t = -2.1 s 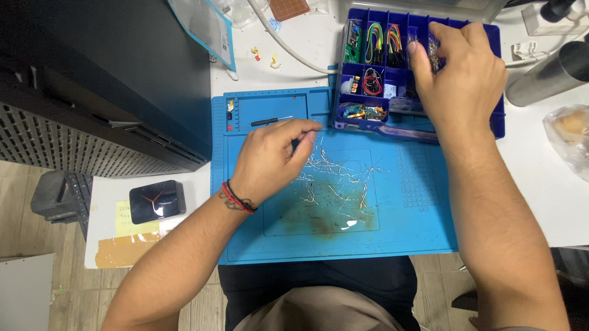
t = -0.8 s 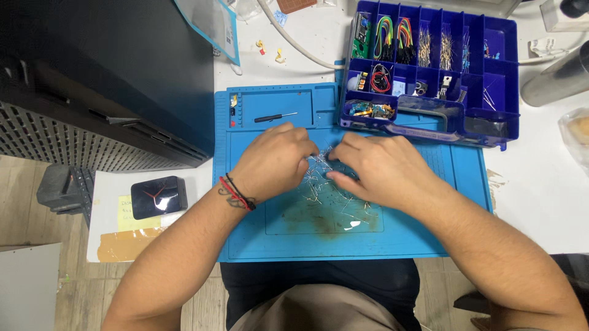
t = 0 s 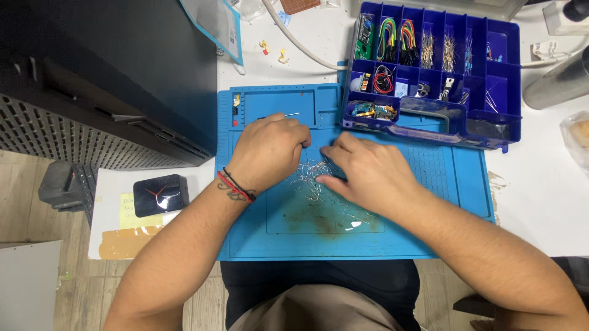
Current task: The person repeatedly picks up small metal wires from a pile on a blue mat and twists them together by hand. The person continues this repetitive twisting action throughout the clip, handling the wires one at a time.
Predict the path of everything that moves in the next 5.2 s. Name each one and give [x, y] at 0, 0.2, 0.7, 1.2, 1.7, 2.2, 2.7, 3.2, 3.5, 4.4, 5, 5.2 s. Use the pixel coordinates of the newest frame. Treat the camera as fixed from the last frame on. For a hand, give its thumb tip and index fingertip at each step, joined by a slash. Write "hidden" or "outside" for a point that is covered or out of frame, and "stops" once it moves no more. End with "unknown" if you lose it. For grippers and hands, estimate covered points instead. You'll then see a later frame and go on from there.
bunch of thin wire-lead resistors: [315, 171] [312, 172] [326, 160] [333, 149] [333, 149] [330, 149] [330, 150] [320, 147] [324, 151] [331, 152] [322, 145] [327, 147]
left hand: [295, 139]/[304, 142] [296, 140]/[304, 147] [326, 166]/[331, 140] [327, 157]/[331, 147] [327, 153]/[332, 148] [323, 149]/[323, 148] [319, 153]/[322, 153] [316, 150]/[307, 163] [316, 151]/[311, 165] [322, 152]/[324, 160] [315, 149]/[319, 164] [317, 151]/[321, 164]
right hand: [327, 181]/[328, 157] [326, 172]/[329, 170] [334, 160]/[335, 159] [342, 155]/[343, 140] [337, 155]/[341, 137] [330, 159]/[338, 145] [343, 150]/[350, 157] [330, 158]/[328, 142] [335, 157]/[334, 150] [341, 146]/[349, 154] [327, 143]/[328, 140] [336, 145]/[338, 149]

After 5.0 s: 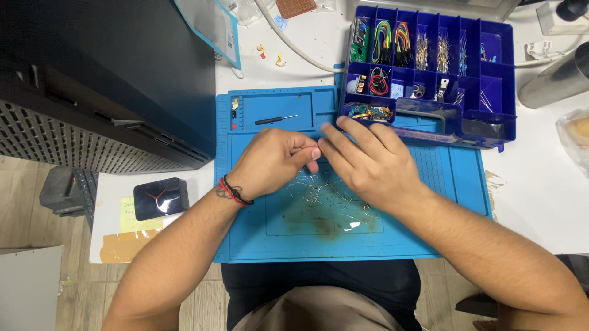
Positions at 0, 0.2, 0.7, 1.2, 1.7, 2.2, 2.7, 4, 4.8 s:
bunch of thin wire-lead resistors: [319, 147] [324, 149] [340, 134] [427, 43] hidden hidden hidden hidden hidden
small bunch of wire-lead resistors: hidden hidden hidden hidden hidden [353, 182] [353, 182] [338, 163] [330, 159]
left hand: [313, 151]/[317, 166] [315, 153]/[318, 165] [318, 136]/[322, 120] [325, 143]/[324, 145] [320, 151]/[312, 146] [336, 183]/[341, 164] [332, 187]/[352, 180] [346, 181]/[346, 144] [324, 158]/[318, 165]
right hand: [325, 145]/[325, 142] [333, 147]/[336, 151] [359, 131]/[365, 140] [437, 46]/[438, 49] [427, 62]/[443, 49] [386, 179]/[383, 178] [380, 201]/[376, 176] [346, 162]/[352, 165] [337, 165]/[335, 154]

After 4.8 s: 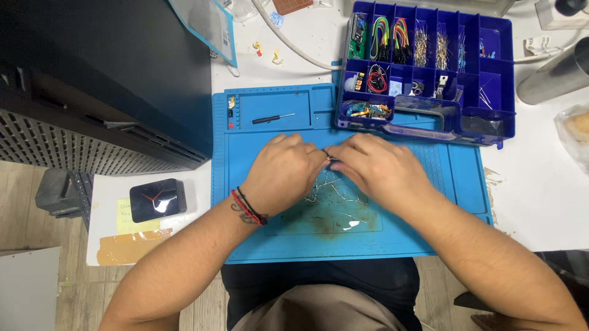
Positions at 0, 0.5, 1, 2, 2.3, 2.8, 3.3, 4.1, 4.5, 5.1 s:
thin wire-lead resistor: hidden hidden hidden [329, 167] [333, 147] [327, 145] [443, 49] hidden hidden hidden
left hand: [323, 158]/[316, 165] [323, 168]/[314, 173] [321, 163]/[315, 168] [330, 165]/[315, 153] [325, 152]/[329, 146] [323, 151]/[322, 140] [327, 146]/[323, 123] [266, 152]/[271, 150] [298, 172]/[289, 163] [283, 186]/[285, 176]
right hand: [335, 164]/[333, 154] [339, 163]/[339, 168] [339, 164]/[347, 171] [437, 36]/[463, 37] [349, 142]/[346, 135] [338, 145]/[337, 143] [457, 50]/[457, 50] [377, 131]/[375, 125] [370, 190]/[369, 186] [362, 188]/[369, 191]

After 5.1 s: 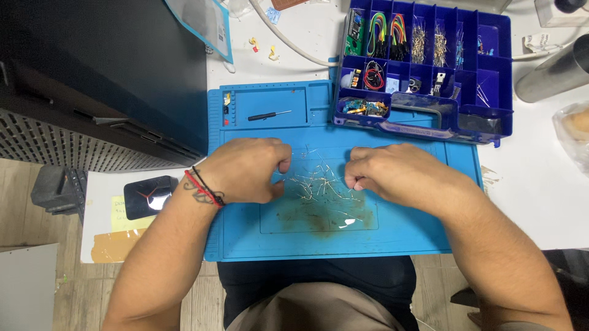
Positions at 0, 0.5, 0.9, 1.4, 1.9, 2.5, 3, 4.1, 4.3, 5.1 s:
bunch of thin wire-lead resistors: [318, 182] [313, 178] [316, 176] [321, 174] [319, 174] [320, 181] [315, 183] [317, 153] [315, 151] [325, 149]
left hand: [279, 184]/[281, 174] [297, 181]/[300, 180] [290, 190]/[307, 167] [312, 182]/[319, 166] [293, 205]/[301, 159] [302, 179]/[300, 180] [305, 183]/[312, 176] [316, 155]/[316, 156] [319, 159]/[321, 157] [318, 151]/[327, 151]
right hand: [359, 186]/[366, 190] [323, 182]/[329, 178] [347, 203]/[353, 194] [342, 205]/[347, 200] [341, 192]/[343, 197] [337, 175]/[332, 177] [325, 198]/[329, 196] [326, 168]/[320, 142] [327, 154]/[317, 144] [320, 167]/[314, 138]

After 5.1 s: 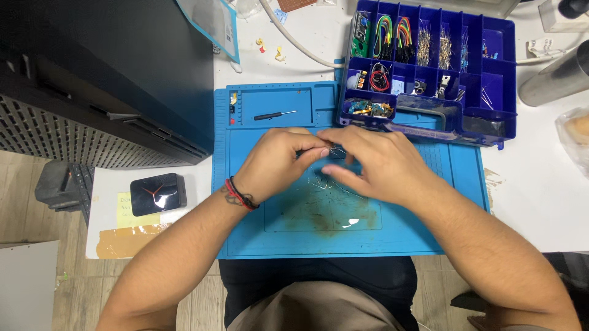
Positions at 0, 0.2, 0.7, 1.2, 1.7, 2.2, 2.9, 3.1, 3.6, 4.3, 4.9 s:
bunch of thin wire-lead resistors: [331, 148] [334, 147] [328, 149] [328, 144] [324, 141] [332, 146] [340, 135] [426, 49] hidden hidden hidden
left hand: [324, 150]/[333, 150] [323, 152]/[334, 146] [322, 156]/[327, 155] [327, 151]/[331, 143] [314, 146]/[327, 136] [325, 154]/[332, 157] [328, 144]/[329, 120] [321, 131]/[321, 116] [319, 138]/[316, 139] [304, 152]/[299, 156] [319, 146]/[311, 148]
right hand: [326, 166]/[321, 137] [332, 154]/[329, 139] [335, 145]/[332, 143] [333, 140]/[334, 143] [333, 134]/[336, 137] [340, 140]/[341, 144] [351, 128]/[362, 135] [438, 57]/[444, 67] [424, 35]/[439, 45] [357, 159]/[358, 162] [348, 160]/[355, 161]

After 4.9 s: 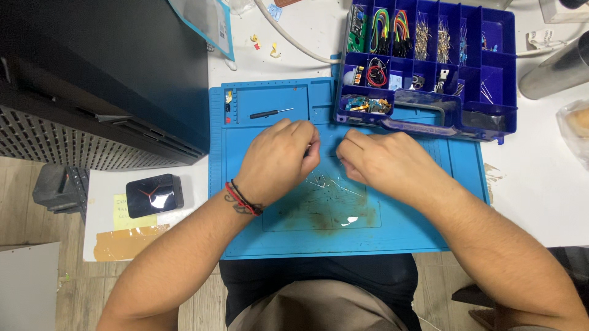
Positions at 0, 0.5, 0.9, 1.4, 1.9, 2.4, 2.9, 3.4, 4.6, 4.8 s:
few blue wire-lead resistors: [310, 147] [330, 146] [331, 144] [322, 136] [328, 144] [327, 145] [324, 130] [327, 123] [338, 142] [336, 140]
left hand: [316, 144]/[308, 146] [326, 146]/[328, 148] [328, 147]/[332, 145] [323, 145]/[330, 145] [321, 146]/[325, 148] [322, 147]/[327, 146] [308, 137]/[311, 138] [315, 133]/[316, 131] [327, 147]/[331, 147] [327, 145]/[330, 145]
right hand: [345, 158]/[353, 158] [340, 149]/[341, 152] [342, 148]/[342, 145] [334, 146]/[330, 133] [340, 139]/[339, 138] [339, 142]/[341, 146] [365, 129]/[367, 136] [356, 175]/[358, 166] [349, 157]/[352, 160] [338, 154]/[337, 156]

